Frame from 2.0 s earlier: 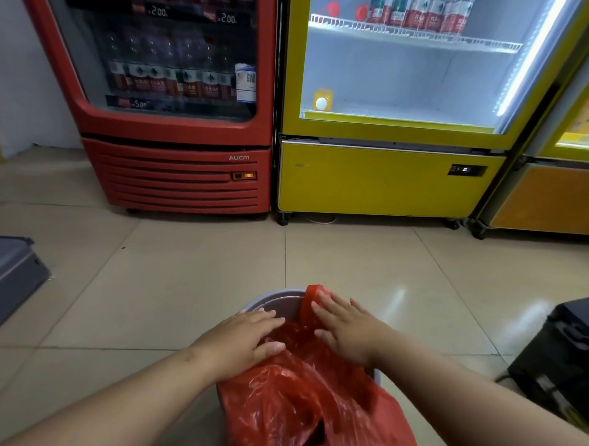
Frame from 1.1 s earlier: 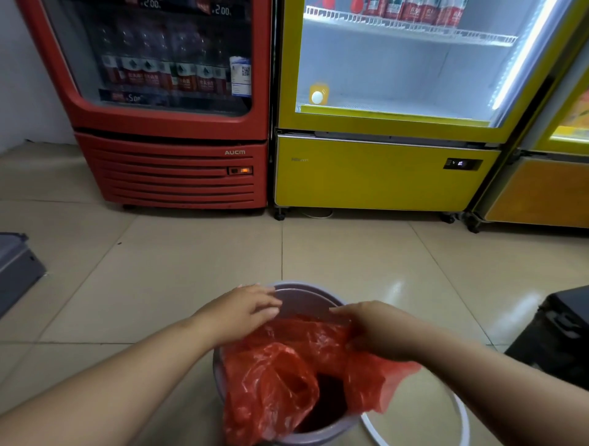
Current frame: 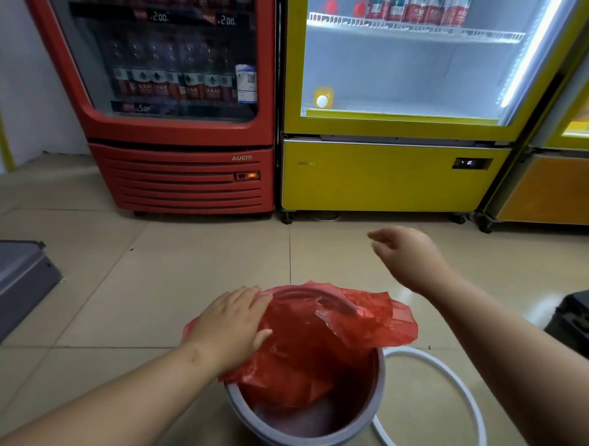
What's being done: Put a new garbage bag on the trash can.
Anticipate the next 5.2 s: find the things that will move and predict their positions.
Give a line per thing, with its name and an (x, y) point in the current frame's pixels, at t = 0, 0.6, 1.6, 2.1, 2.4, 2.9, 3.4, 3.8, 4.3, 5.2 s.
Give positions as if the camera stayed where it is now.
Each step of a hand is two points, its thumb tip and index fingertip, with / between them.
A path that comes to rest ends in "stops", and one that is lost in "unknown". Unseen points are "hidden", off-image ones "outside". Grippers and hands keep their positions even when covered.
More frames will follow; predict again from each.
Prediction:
red plastic garbage bag: (299, 340) (298, 346) (300, 346) (306, 347) (302, 356) (300, 368) (307, 376) (305, 369) (296, 339) (290, 311)
left hand: (271, 336)/(265, 301) (278, 320)/(272, 282) (265, 329)/(260, 298) (259, 370)/(250, 365) (261, 391)/(234, 420) (266, 428)/(258, 332) (248, 416)/(253, 323) (263, 341)/(257, 316) (265, 318)/(257, 285) (247, 290)/(254, 292)
right hand: (373, 241)/(365, 234) (324, 311)/(331, 296) (356, 310)/(349, 297) (386, 327)/(379, 339) (369, 383)/(364, 339) (364, 424)/(362, 335) (386, 403)/(357, 321) (343, 351)/(344, 314) (324, 332)/(338, 282) (312, 287)/(315, 280)

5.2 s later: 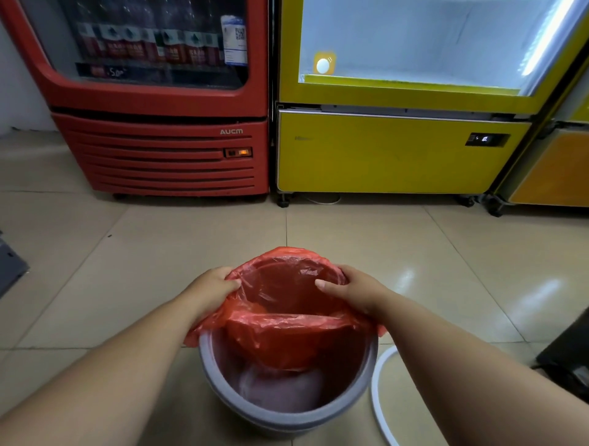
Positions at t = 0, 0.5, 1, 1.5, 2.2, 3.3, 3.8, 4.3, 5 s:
red plastic garbage bag: (287, 308) (286, 327) (287, 353) (286, 369) (289, 375) (293, 358) stops
white plastic ring: (431, 405) (431, 405) (431, 405) (431, 405) (431, 405) (431, 405) (434, 418) (437, 378) (314, 270)
left hand: (236, 285)/(245, 287) (228, 296)/(232, 313) (218, 348)/(219, 323) (220, 445)/(193, 333) outside/(197, 334) (435, 309)/(413, 269) (443, 323)/(421, 289) (434, 312)/(413, 280) (264, 237)/(238, 227)
right hand: (314, 283)/(317, 273) (339, 297)/(333, 306) (354, 342)/(375, 315) (337, 426)/(326, 378) outside/(376, 332) (465, 335)/(475, 301) (494, 422)/(491, 408) (510, 392)/(495, 385) (402, 269)/(383, 245)

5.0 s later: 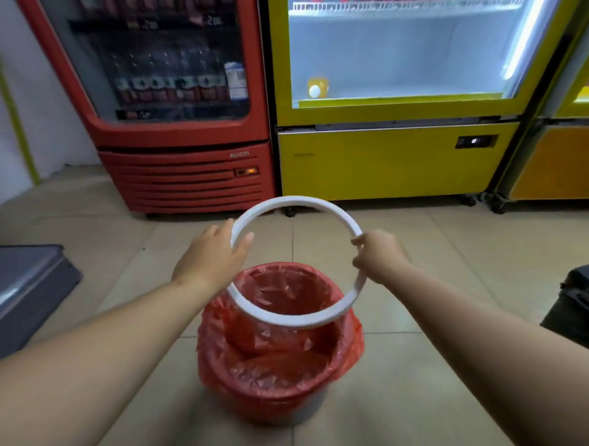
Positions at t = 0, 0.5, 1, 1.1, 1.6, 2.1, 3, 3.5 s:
white plastic ring: (295, 261) (277, 322) (275, 324) (276, 323) (275, 328) (284, 319) stops
left hand: (249, 235)/(233, 229) (227, 296)/(217, 303) (219, 367)/(227, 283) (222, 365)/(229, 281) (220, 371)/(230, 286) (227, 358)/(241, 276) (281, 309)/(273, 269) (264, 372)/(268, 306)
right hand: (362, 256)/(350, 239) (335, 305)/(339, 294) (326, 361)/(324, 277) (326, 362)/(324, 278) (324, 355)/(321, 276) (328, 341)/(320, 267) (285, 317)/(293, 264) (295, 376)/(287, 297)

